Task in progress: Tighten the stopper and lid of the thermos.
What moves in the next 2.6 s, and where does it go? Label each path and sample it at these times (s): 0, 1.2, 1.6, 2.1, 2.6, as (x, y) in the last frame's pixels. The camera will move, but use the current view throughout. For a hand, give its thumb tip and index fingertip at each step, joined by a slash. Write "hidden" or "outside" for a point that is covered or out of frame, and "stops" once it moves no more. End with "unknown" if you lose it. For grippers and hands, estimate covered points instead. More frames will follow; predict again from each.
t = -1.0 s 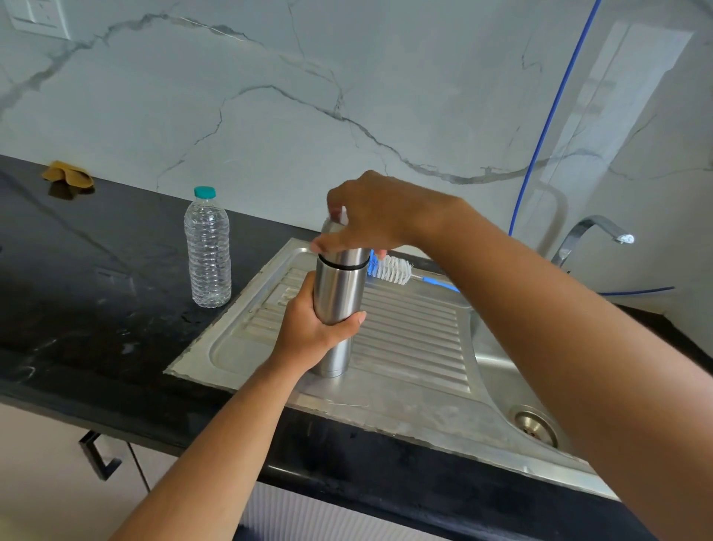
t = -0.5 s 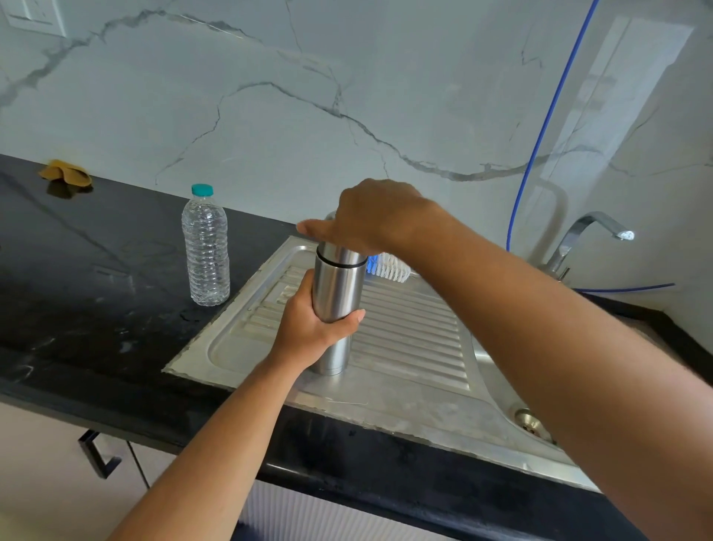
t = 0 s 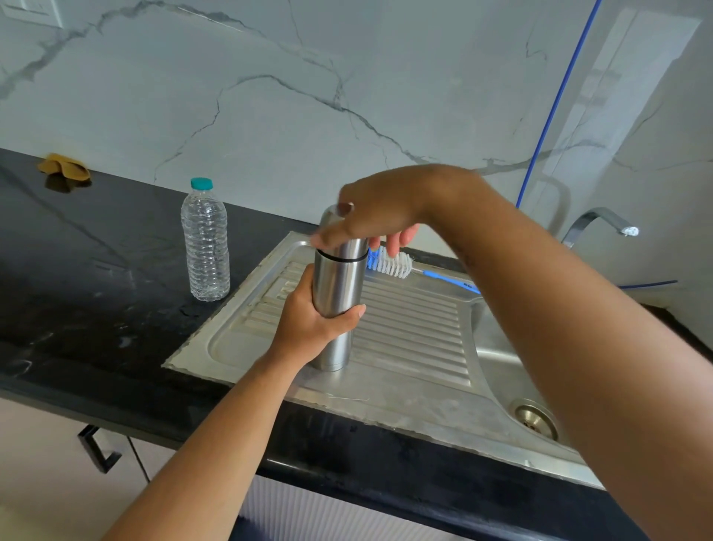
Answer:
steel thermos body: (335, 310) (340, 313) (341, 312) (355, 308) (391, 277)
steel thermos lid: (342, 233) (345, 239) (352, 233) (365, 231) (404, 212)
left hand: (365, 311)/(340, 268) (370, 313)/(348, 279) (375, 327)/(349, 271) (378, 328)/(355, 281) (406, 296)/(385, 259)
right hand: (316, 235)/(356, 235) (315, 213)/(337, 225) (319, 245)/(349, 199) (353, 273)/(375, 238) (391, 246)/(405, 220)

